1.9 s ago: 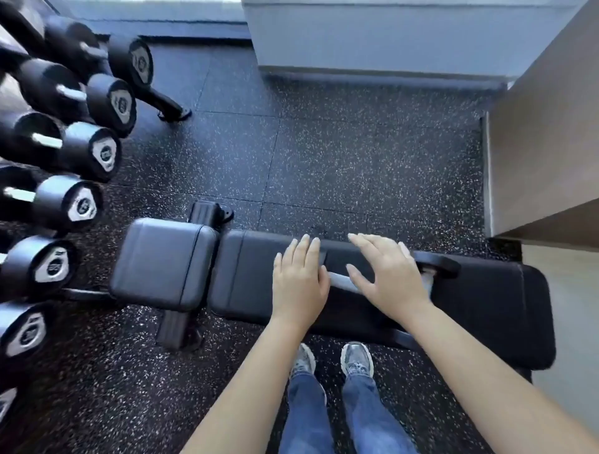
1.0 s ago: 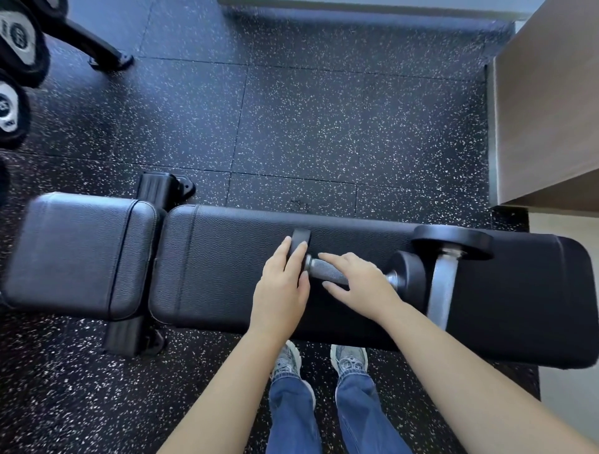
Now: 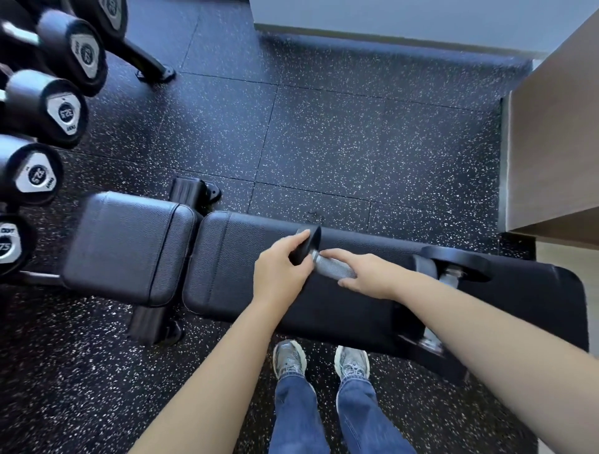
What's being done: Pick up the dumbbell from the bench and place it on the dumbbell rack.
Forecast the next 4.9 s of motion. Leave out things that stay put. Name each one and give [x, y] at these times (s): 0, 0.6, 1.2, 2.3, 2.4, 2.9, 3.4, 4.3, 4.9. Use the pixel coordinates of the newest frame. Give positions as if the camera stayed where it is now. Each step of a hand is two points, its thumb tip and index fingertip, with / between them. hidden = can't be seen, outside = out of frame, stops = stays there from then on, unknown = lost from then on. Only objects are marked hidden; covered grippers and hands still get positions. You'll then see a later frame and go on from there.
small black dumbbell: [359, 276] [328, 204] hidden hidden hidden hidden hidden outside outside
left hand: [312, 255]/[307, 229] [185, 97]/[173, 9] unknown
right hand: [337, 279]/[319, 249] [284, 217]/[240, 129] unknown

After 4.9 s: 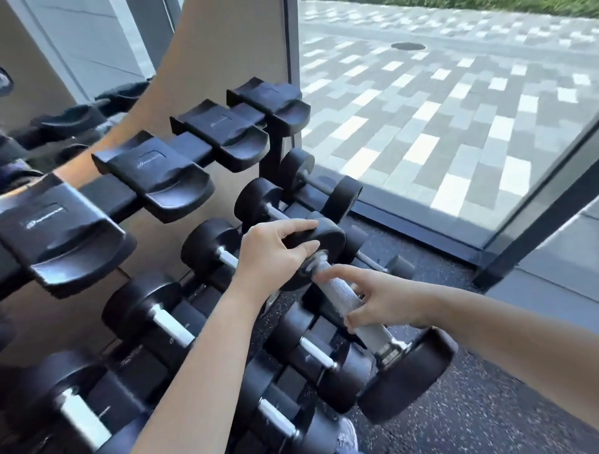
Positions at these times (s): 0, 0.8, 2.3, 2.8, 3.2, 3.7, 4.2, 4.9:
small black dumbbell: [354, 309] [297, 296] [464, 158] [413, 134] [370, 113] [330, 79] [302, 78] [280, 73]
left hand: [317, 242]/[319, 221] [266, 243]/[265, 222] [418, 137]/[416, 121] [379, 114]/[378, 99] [342, 95]/[340, 84] [304, 60]/[301, 50] [277, 55]/[274, 45] [260, 50]/[258, 40]
right hand: [346, 317]/[309, 279] [297, 311]/[262, 277] [442, 186]/[413, 159] [399, 157]/[375, 134] [360, 134]/[342, 114] [325, 93]/[305, 79] [298, 87]/[281, 74] [276, 82]/[262, 67]

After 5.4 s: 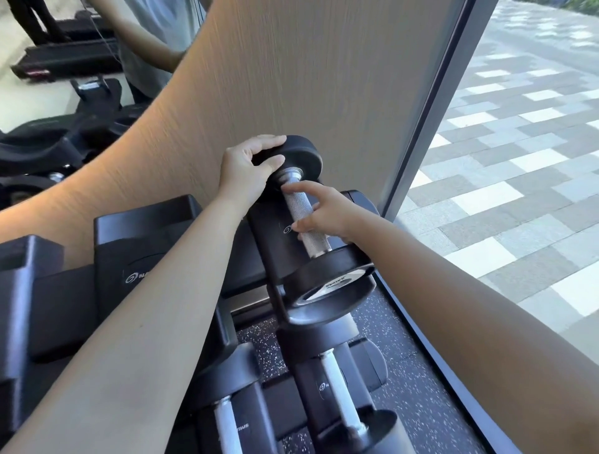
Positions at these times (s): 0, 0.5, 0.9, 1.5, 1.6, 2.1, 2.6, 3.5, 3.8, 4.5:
left hand: [280, 158]/[286, 136] [311, 220]/[313, 188] [330, 287]/[326, 246] [318, 285]/[319, 240] [322, 284]/[321, 241] [327, 293]/[315, 248] [273, 426]/[273, 374] outside outside unknown
right hand: [293, 227]/[281, 189] [314, 240]/[310, 191] [343, 274]/[340, 236] [349, 273]/[350, 244] [351, 273]/[353, 244] [357, 280]/[353, 244] [349, 392]/[340, 346] outside outside unknown

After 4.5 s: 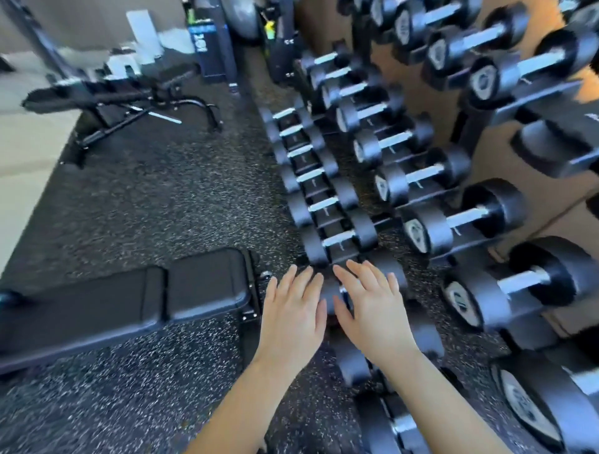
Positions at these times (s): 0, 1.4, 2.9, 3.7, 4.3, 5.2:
small black dumbbell: [6, 301] [6, 301] [6, 301] [6, 301] outside outside
left hand: [321, 300]/[317, 284] outside outside outside outside outside
right hand: [337, 298]/[339, 272] outside outside outside outside outside

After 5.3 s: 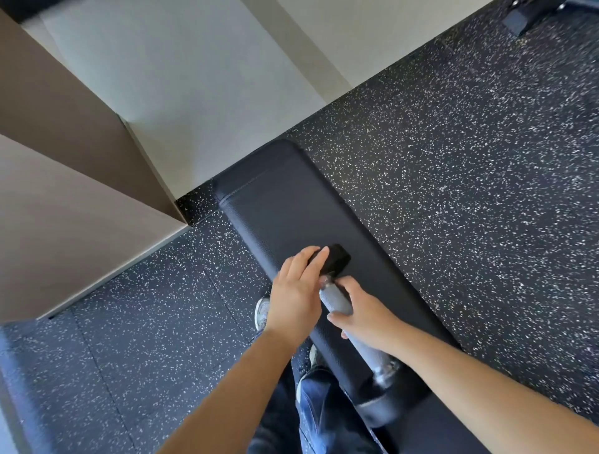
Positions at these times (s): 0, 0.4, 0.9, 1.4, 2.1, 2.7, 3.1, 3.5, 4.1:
small black dumbbell: [356, 330] [429, 386] hidden hidden hidden hidden hidden hidden hidden
left hand: [318, 272]/[324, 246] [382, 258]/[400, 216] unknown
right hand: [330, 310]/[329, 282] [398, 396]/[385, 271] unknown

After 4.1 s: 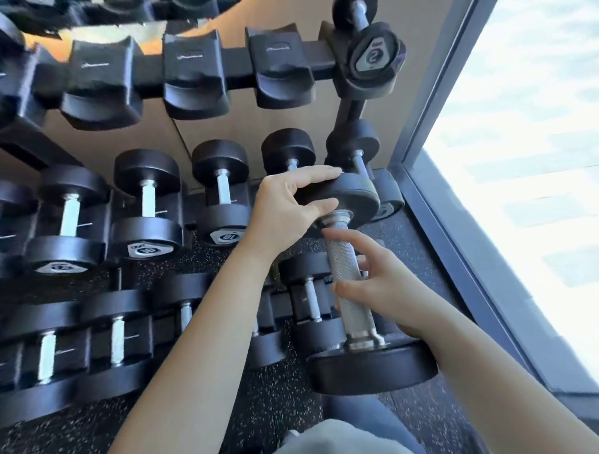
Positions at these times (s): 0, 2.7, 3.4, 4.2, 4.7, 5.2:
small black dumbbell: [349, 282] [280, 36] stops
left hand: [335, 200]/[340, 164] [273, 62]/[272, 43] [268, 60]/[266, 42] [269, 61]/[267, 47] [265, 68]/[261, 54] [273, 101]/[268, 106]
right hand: [337, 284]/[320, 233] [270, 38]/[266, 10] [286, 35]/[280, 29] [300, 59]/[299, 38] [306, 69]/[308, 49] [300, 117]/[299, 98]

